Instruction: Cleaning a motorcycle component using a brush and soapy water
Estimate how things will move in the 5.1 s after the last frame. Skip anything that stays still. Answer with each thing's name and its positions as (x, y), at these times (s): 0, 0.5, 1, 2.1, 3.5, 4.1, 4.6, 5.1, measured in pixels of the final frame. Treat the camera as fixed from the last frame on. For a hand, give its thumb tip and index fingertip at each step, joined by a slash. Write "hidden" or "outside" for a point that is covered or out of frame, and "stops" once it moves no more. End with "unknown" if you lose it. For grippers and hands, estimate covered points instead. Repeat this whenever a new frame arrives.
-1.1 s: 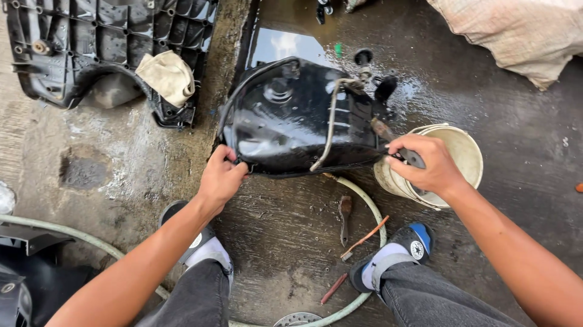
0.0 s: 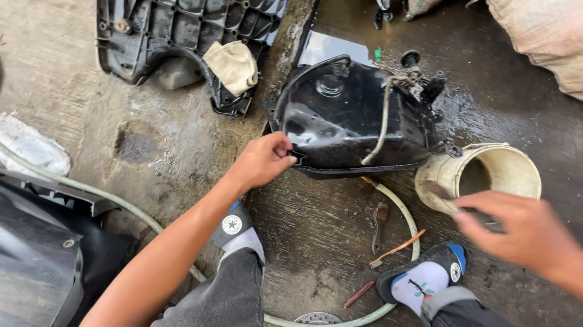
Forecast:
dark-handled cleaning brush: (457, 204) (337, 186) (375, 182) (439, 180) (420, 193) (387, 190) (312, 187) (290, 178)
left hand: (290, 160)/(289, 152) (297, 165)/(293, 158) (294, 162)/(292, 160) (303, 162)/(298, 158) (293, 153)/(283, 149) (288, 154)/(281, 148) (284, 152)/(277, 147) (276, 144)/(276, 139)
right hand: (466, 218)/(460, 205) (332, 183)/(330, 180) (372, 181)/(367, 176) (436, 177)/(434, 173) (419, 190)/(415, 186) (385, 185)/(379, 183) (310, 184)/(304, 178) (285, 175)/(285, 168)

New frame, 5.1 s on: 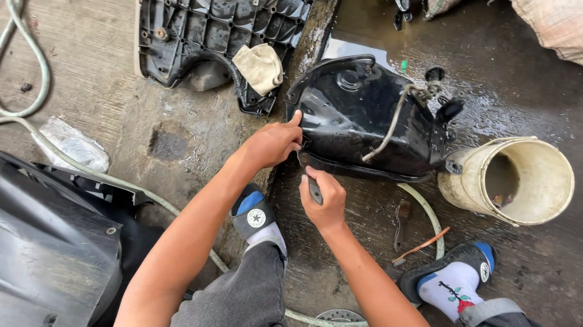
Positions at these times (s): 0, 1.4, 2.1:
black motorcycle fuel tank: (366, 122) (366, 118) (380, 120)
dark-handled cleaning brush: (311, 180) (335, 216) (335, 216)
left hand: (297, 148)/(296, 143) (309, 149)/(303, 139) (334, 125)/(328, 115)
right hand: (306, 176)/(306, 170) (460, 140)/(463, 133) (433, 187)/(438, 187)

